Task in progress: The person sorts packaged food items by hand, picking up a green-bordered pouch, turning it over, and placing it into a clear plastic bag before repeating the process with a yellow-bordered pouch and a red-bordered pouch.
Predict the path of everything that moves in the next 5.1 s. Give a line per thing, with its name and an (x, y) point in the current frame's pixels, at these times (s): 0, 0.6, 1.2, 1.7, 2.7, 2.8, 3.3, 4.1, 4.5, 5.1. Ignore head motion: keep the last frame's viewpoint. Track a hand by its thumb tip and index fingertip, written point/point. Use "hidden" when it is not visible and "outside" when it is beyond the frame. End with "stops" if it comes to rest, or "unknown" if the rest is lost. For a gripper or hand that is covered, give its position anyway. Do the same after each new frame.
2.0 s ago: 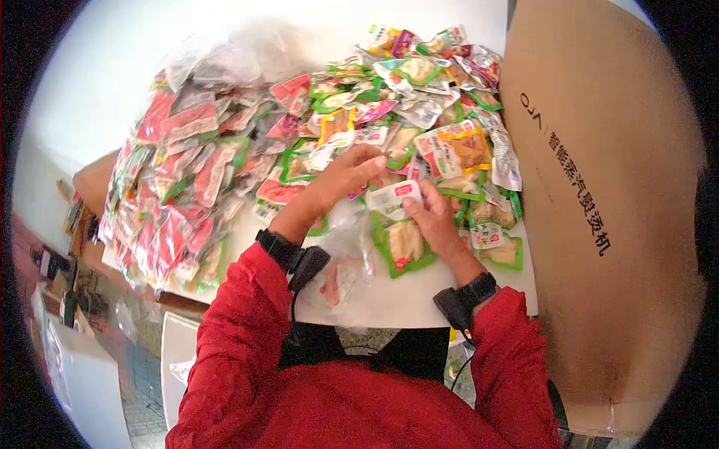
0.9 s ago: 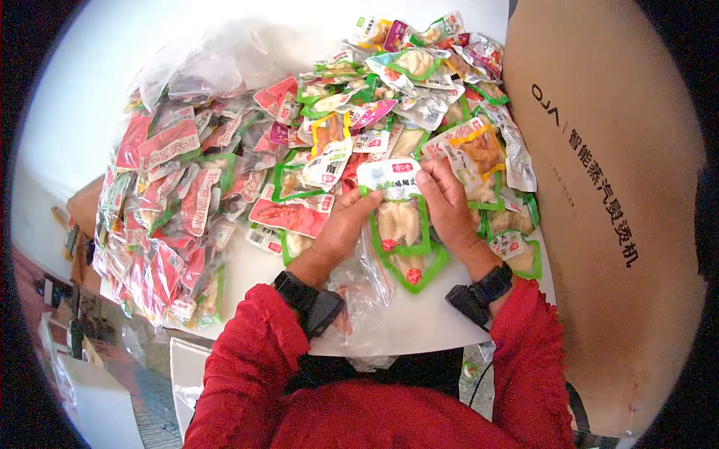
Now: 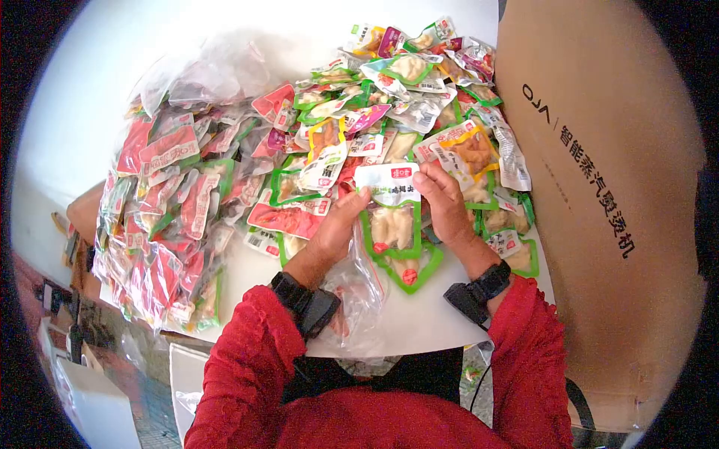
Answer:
green-bordered food pouch: (391, 210) (396, 201) (392, 194) (393, 192) (386, 212) (390, 212) (389, 212) (391, 221) stops
left hand: (367, 188)/(388, 188) (378, 220)/(392, 196) (381, 210)/(391, 192) (378, 222)/(390, 193) (368, 189)/(393, 185) (376, 198)/(391, 195) (370, 194)/(387, 201) (380, 210)/(390, 193) (373, 197)/(388, 194) (380, 210)/(395, 202)
right hand: (417, 177)/(412, 185) (430, 165)/(420, 170) (411, 178)/(405, 174) (415, 176)/(406, 170) (411, 177)/(410, 168) (412, 177)/(408, 168) (419, 173)/(411, 170) (414, 180)/(407, 179) stops

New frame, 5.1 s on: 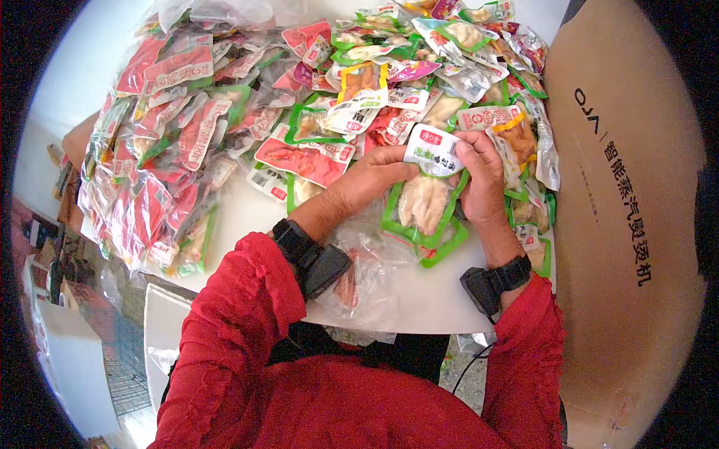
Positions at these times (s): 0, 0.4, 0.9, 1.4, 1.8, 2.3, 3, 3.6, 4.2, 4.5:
green-bordered food pouch: (426, 186) (428, 167) (429, 173) (429, 173) (465, 170) (465, 154) (365, 213) (325, 278) (328, 275) (333, 278)
clear plastic bag: (362, 273) (362, 273) (362, 273) (362, 273) (362, 273) (391, 257) (378, 260) (364, 261) (352, 270) (351, 271)
left hand: (418, 170)/(433, 165) (410, 152)/(425, 145) (406, 143)/(424, 147) (370, 130)/(388, 122) (372, 200)/(393, 186) (377, 145)/(393, 137) (425, 141)/(423, 136) (412, 127)/(418, 126) (401, 198)/(399, 201) (391, 207)/(391, 203)
right hand: (462, 146)/(454, 141) (459, 146)/(451, 145) (459, 145)/(450, 139) (458, 144)/(455, 136) (496, 148)/(498, 133) (504, 138)/(508, 120) (426, 191)/(402, 159) (423, 185)/(410, 174) (447, 166)/(437, 152) (436, 184)/(418, 155)

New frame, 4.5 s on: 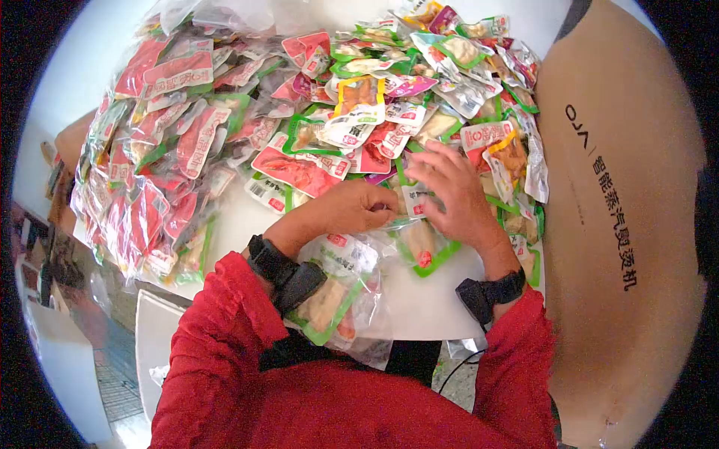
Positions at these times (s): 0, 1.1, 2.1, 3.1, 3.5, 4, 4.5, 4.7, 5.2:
green-bordered food pouch: (331, 287) (352, 293) (342, 295) stops
yellow-bordered food pouch: (358, 95) (358, 95) (419, 187) (405, 198) stops
left hand: (388, 219)/(388, 215) (392, 213)/(389, 211) (391, 176)/(403, 168) (391, 168)/(400, 178) (393, 179)/(402, 172) (393, 180)/(401, 176) (393, 180)/(403, 175) (394, 179)/(403, 175) (390, 178)/(391, 191)
right hand: (431, 198)/(416, 171) (377, 118)/(354, 98) (430, 162)/(417, 153) (413, 183)/(407, 162) (412, 183)/(408, 159) (415, 182)/(408, 160) (425, 176)/(409, 162) stops

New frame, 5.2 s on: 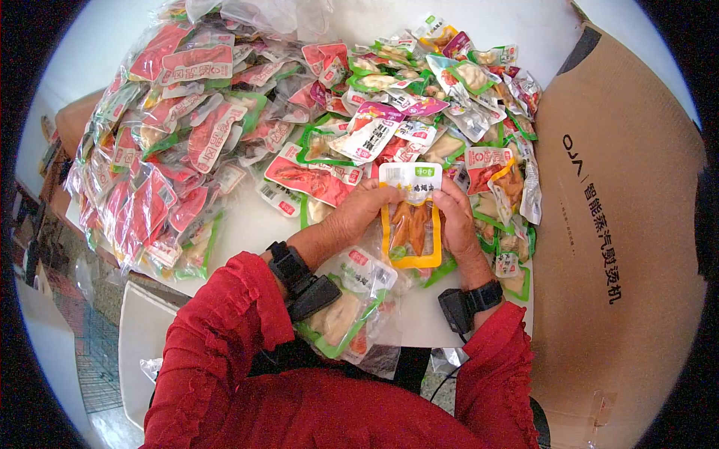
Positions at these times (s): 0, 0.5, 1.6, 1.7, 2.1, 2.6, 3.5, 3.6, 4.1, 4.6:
yellow-bordered food pouch: (411, 216) (411, 215) (413, 215) (413, 215) (413, 215) (416, 214) (421, 187) (420, 198) (404, 204) (418, 203)
left hand: (401, 192)/(401, 204) (395, 187)/(402, 192) (399, 191)/(403, 205) (398, 191)/(403, 205) (395, 189)/(406, 197) (392, 179)/(412, 189) (404, 180)/(421, 188) (404, 183)/(424, 193) (409, 219)/(427, 205) (413, 222)/(412, 196)
right hand: (437, 192)/(420, 181) (438, 192)/(421, 180) (437, 191)/(421, 179) (437, 191)/(421, 178) (437, 193)/(422, 180) (440, 190)/(425, 177) (444, 185)/(439, 169) (436, 188)/(432, 166) (444, 184)/(437, 174) (461, 177)/(447, 168)

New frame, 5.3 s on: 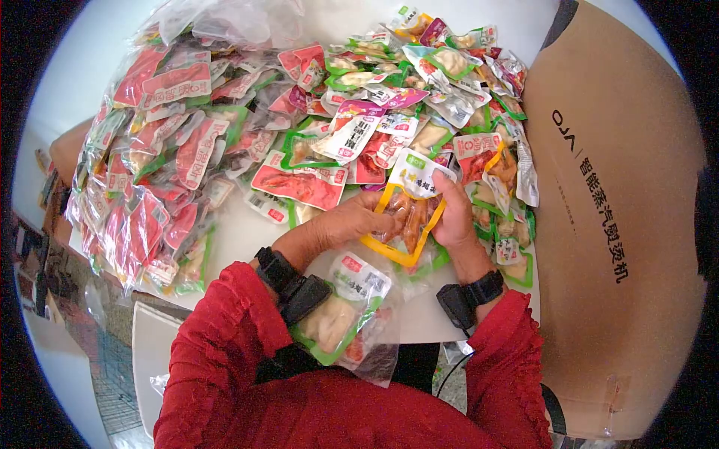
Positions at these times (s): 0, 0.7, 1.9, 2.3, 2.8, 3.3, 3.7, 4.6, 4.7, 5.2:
left hand: (400, 227)/(408, 217) (393, 236)/(409, 213) (392, 232)/(410, 219) (391, 234)/(410, 219) (392, 233)/(410, 216) (391, 234)/(411, 218) (392, 234)/(412, 219) (389, 181)/(409, 203) stops

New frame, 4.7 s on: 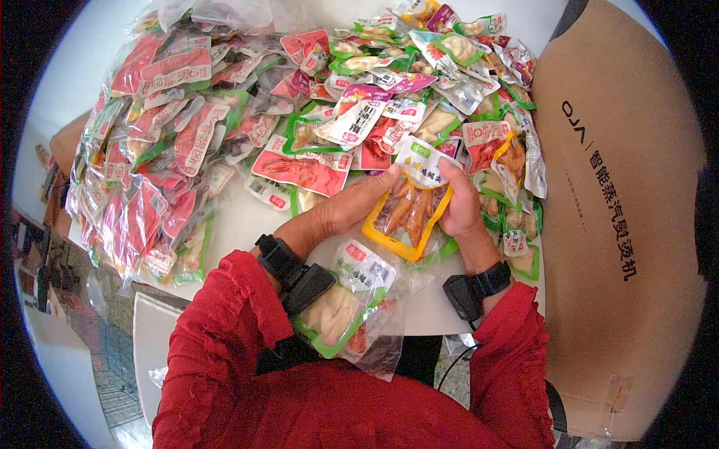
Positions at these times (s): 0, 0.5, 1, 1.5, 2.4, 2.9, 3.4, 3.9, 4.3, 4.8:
yellow-bordered food pouch: (412, 199) (412, 200) (412, 202) (412, 202) (412, 203) (412, 203) (425, 192) (393, 144) (427, 162) (436, 175)
left hand: (395, 167)/(416, 190) (398, 167)/(419, 190) (400, 172)/(417, 190) (400, 175)/(417, 193) (400, 177)/(414, 192) (408, 203)/(419, 200) (409, 213)/(413, 210) (391, 167)/(386, 141) (417, 207)/(413, 159) (400, 212)/(408, 203)

